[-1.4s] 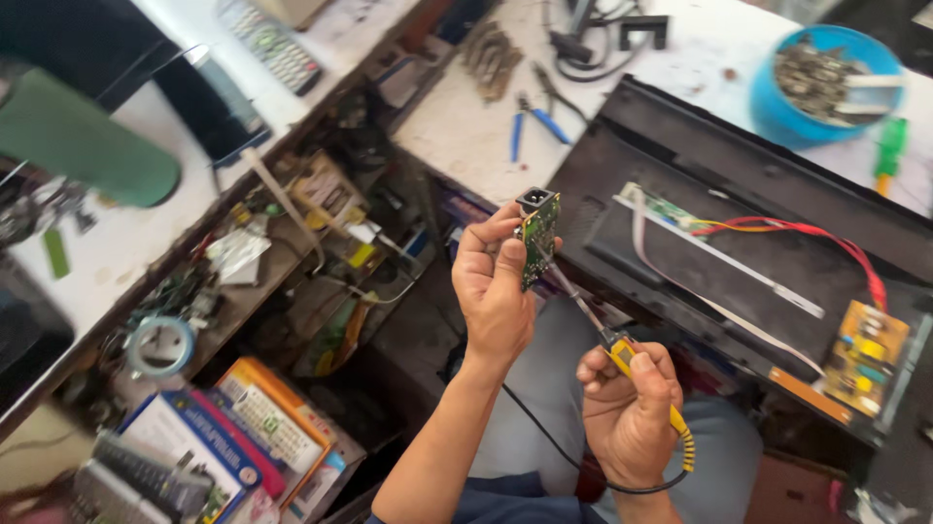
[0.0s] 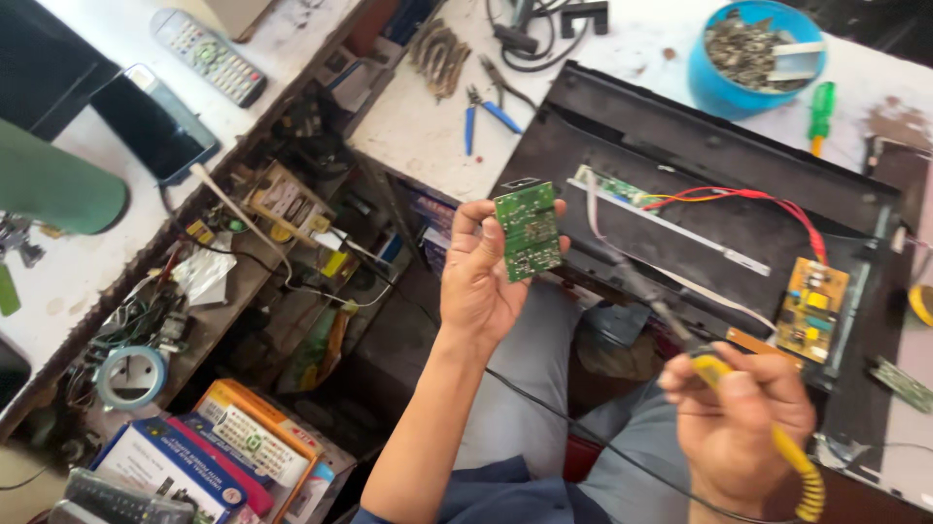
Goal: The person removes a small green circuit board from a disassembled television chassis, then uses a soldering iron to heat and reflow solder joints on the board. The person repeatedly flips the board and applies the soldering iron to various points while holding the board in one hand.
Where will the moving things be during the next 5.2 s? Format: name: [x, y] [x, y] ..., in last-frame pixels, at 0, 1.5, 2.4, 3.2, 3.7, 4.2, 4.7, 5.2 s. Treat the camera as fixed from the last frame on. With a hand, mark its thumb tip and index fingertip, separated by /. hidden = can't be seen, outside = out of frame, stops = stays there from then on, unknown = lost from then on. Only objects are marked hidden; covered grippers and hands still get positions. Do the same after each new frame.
small green circuit board: [528, 230] [609, 248] [600, 243] [606, 252] [612, 257] [611, 256] [609, 255] [581, 252]
yellow-handled soldering iron: [707, 364] [669, 347] [662, 343] [672, 353] [673, 359] [671, 363] [671, 366] [655, 360]
left hand: [488, 223]/[493, 207] [580, 241]/[576, 226] [562, 225]/[570, 218] [572, 236]/[578, 225] [579, 245]/[588, 227] [581, 245]/[579, 232] [574, 243]/[579, 232] [546, 243]/[554, 228]
right hand: [738, 377]/[724, 365] [697, 346]/[670, 338] [691, 349]/[671, 343] [701, 362]/[678, 357] [699, 365]/[680, 356] [700, 373]/[683, 364] [697, 374]/[681, 367] [685, 369]/[661, 364]

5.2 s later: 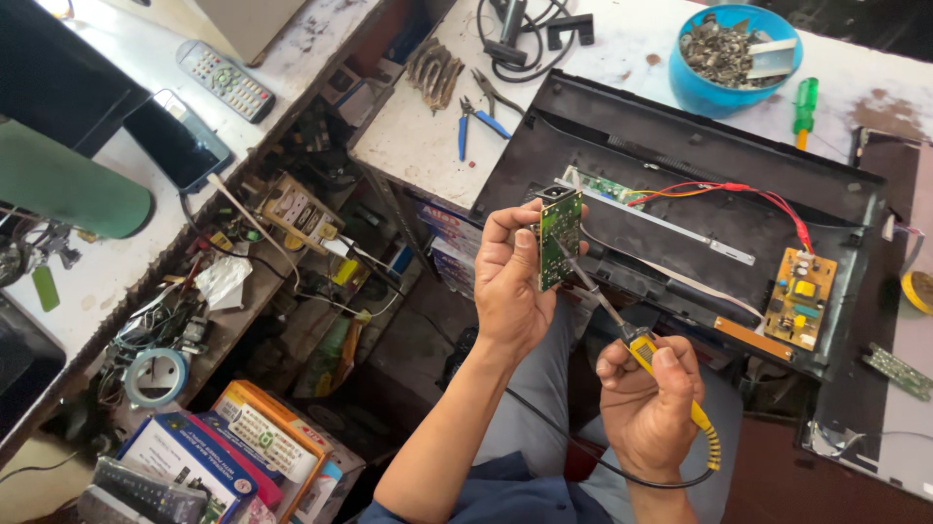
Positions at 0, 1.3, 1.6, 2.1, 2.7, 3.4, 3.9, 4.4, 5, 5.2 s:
small green circuit board: [560, 237] [509, 229] [467, 229] [447, 187] [340, 265] [409, 241] [445, 236] [459, 235] [498, 240] [500, 234]
yellow-handled soldering iron: [640, 346] [602, 332] [612, 337] [599, 323] [434, 236] [602, 366] [544, 312] [569, 311] [676, 316] [699, 324]
left hand: [525, 229]/[534, 214] [461, 215]/[477, 207] [425, 195]/[439, 200] [425, 136]/[438, 151] [306, 255]/[330, 234] [376, 233]/[401, 212] [415, 229]/[440, 201] [427, 224]/[458, 199] [514, 268]/[489, 199] [522, 263]/[482, 184]
right hand: [669, 354]/[646, 350] [625, 336]/[608, 333] [638, 338]/[620, 333] [622, 328]/[606, 321] [414, 252]/[414, 230] [573, 294]/[575, 274] [560, 316]/[559, 305] [583, 317]/[586, 309] [693, 328]/[692, 329] [717, 336]/[717, 337]

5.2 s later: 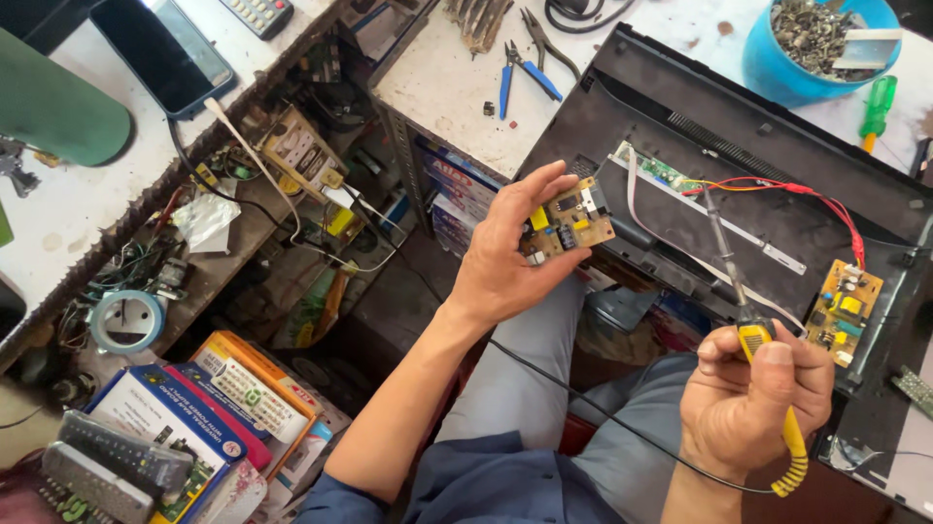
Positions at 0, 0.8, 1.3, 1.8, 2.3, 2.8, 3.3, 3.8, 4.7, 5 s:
small green circuit board: [566, 221] [581, 218] [581, 218] [596, 236] [590, 250] [589, 256] [594, 255] [595, 252] [588, 249] [581, 249]
yellow-handled soldering iron: [754, 338] [766, 348] [783, 364] [765, 379] [720, 383] [678, 354] [673, 344] [669, 342] [646, 340] [639, 340]
left hand: [581, 255]/[557, 163] [587, 246]/[575, 199] [542, 198]/[587, 188] [573, 203]/[614, 206] [572, 215]/[615, 218] [571, 221]/[605, 221] [578, 222]/[597, 224] [577, 219]/[594, 223] [571, 220]/[577, 224] [565, 221]/[575, 220]
right hand: [774, 353]/[769, 353] [788, 364]/[780, 363] [804, 384]/[793, 382] [788, 399]/[780, 394] [741, 394]/[735, 382] [706, 358]/[692, 352] [700, 343]/[682, 350] [699, 341]/[668, 341] [668, 334]/[649, 341] [663, 335]/[642, 338]

